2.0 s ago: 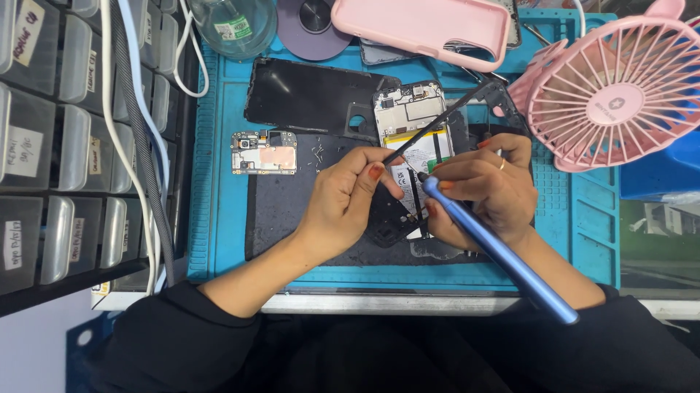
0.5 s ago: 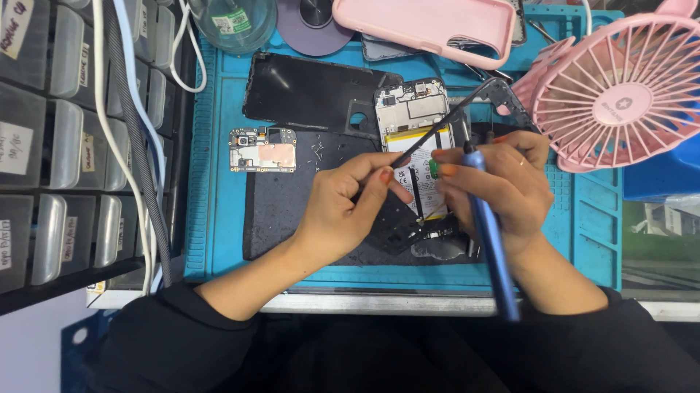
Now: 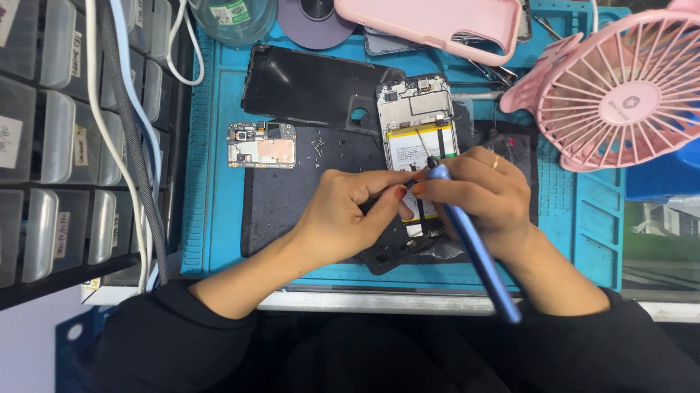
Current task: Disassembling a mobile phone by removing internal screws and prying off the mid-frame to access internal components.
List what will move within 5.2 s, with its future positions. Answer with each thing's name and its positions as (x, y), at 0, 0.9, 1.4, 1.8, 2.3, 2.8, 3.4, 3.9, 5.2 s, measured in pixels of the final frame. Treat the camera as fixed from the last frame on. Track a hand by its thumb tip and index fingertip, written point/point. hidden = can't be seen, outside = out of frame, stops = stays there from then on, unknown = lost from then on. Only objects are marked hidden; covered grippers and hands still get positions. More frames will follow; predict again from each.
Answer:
blue pen-shaped electric tool: (471, 237) (458, 235) (537, 203) (560, 205) (560, 204) (552, 206) (540, 212) (545, 206) (529, 208)
black plastic phone mid-frame: (435, 207) (422, 223) (416, 217) stops
phone motherboard with copper patch: (261, 145) (261, 145) (261, 145) (261, 145) (268, 150) (320, 141) (350, 163) (371, 143) (429, 138)
left hand: (399, 194)/(417, 180) (398, 189)/(409, 184) (370, 163)/(386, 158) (283, 147)/(248, 76) (277, 159)/(258, 135) (329, 148)/(323, 144) (360, 156)/(356, 151) (368, 153)/(379, 112) (395, 160)/(389, 139)
right hand: (430, 183)/(417, 193) (430, 176)/(419, 180) (517, 133)/(548, 144) (545, 135)/(577, 143) (541, 133)/(576, 145) (533, 134)/(566, 146) (519, 143)/(550, 151) (520, 143)/(520, 130) (464, 145)/(496, 143)

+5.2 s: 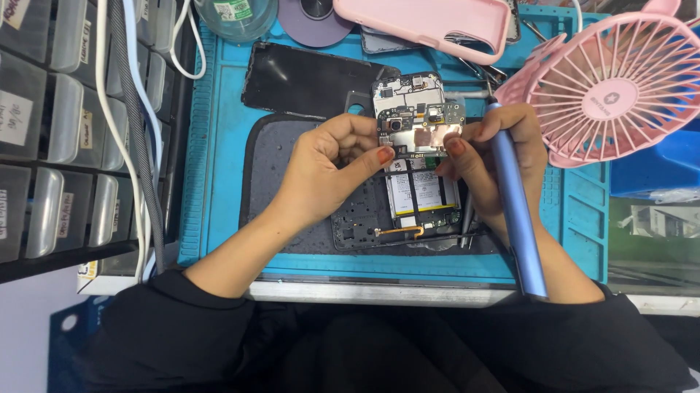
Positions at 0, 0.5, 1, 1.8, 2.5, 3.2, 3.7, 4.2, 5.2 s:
blue pen-shaped electric tool: (515, 200) (523, 200) (525, 203) (533, 196) (532, 195) (533, 194) (572, 202) (564, 205) (573, 206)
phone motherboard with copper patch: (421, 131) (408, 153) (411, 156) (425, 133) (420, 127) (421, 127) (374, 73) (397, 85) (393, 94)
left hand: (389, 155)/(384, 135) (363, 143)/(375, 154) (365, 134)/(377, 159) (393, 152)/(387, 112) (379, 138)/(378, 117) (381, 139)/(379, 119) (346, 93)/(340, 72) (370, 99)/(365, 73) (367, 114)/(360, 67)
right hand: (455, 140)/(485, 138) (452, 162)/(501, 152) (453, 160)/(503, 148) (462, 146)/(493, 128) (462, 141)/(491, 121) (463, 141)/(493, 121) (536, 135)/(557, 120) (529, 143)/(553, 129) (537, 148)/(562, 128)

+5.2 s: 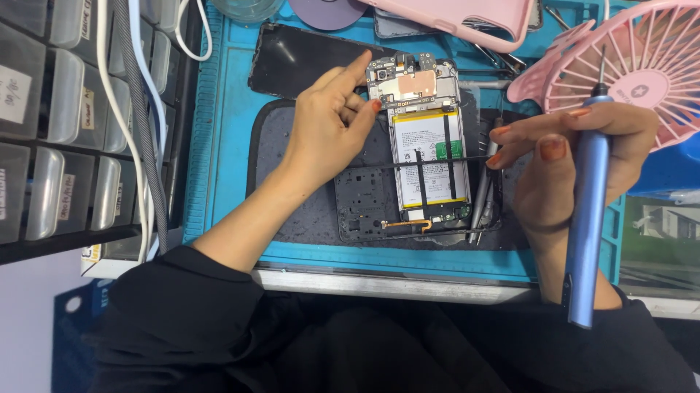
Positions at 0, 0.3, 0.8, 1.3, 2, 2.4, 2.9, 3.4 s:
black plastic phone mid-frame: (418, 200) (418, 200) (418, 200) (418, 200) (418, 200) (418, 200) (414, 200) (397, 189)
left hand: (374, 102)/(369, 52) (372, 108)/(374, 59) (352, 110)/(372, 58) (350, 103)/(356, 66) (362, 141)/(363, 121) (377, 146)/(373, 119) (396, 179)/(386, 157) (371, 166)/(376, 169)
right hand: (555, 143)/(582, 122) (553, 143)/(580, 123) (549, 141)/(577, 121) (547, 141)/(578, 120) (546, 139)/(576, 121) (541, 143)/(572, 125) (548, 147)/(561, 126) (631, 182)/(593, 112)

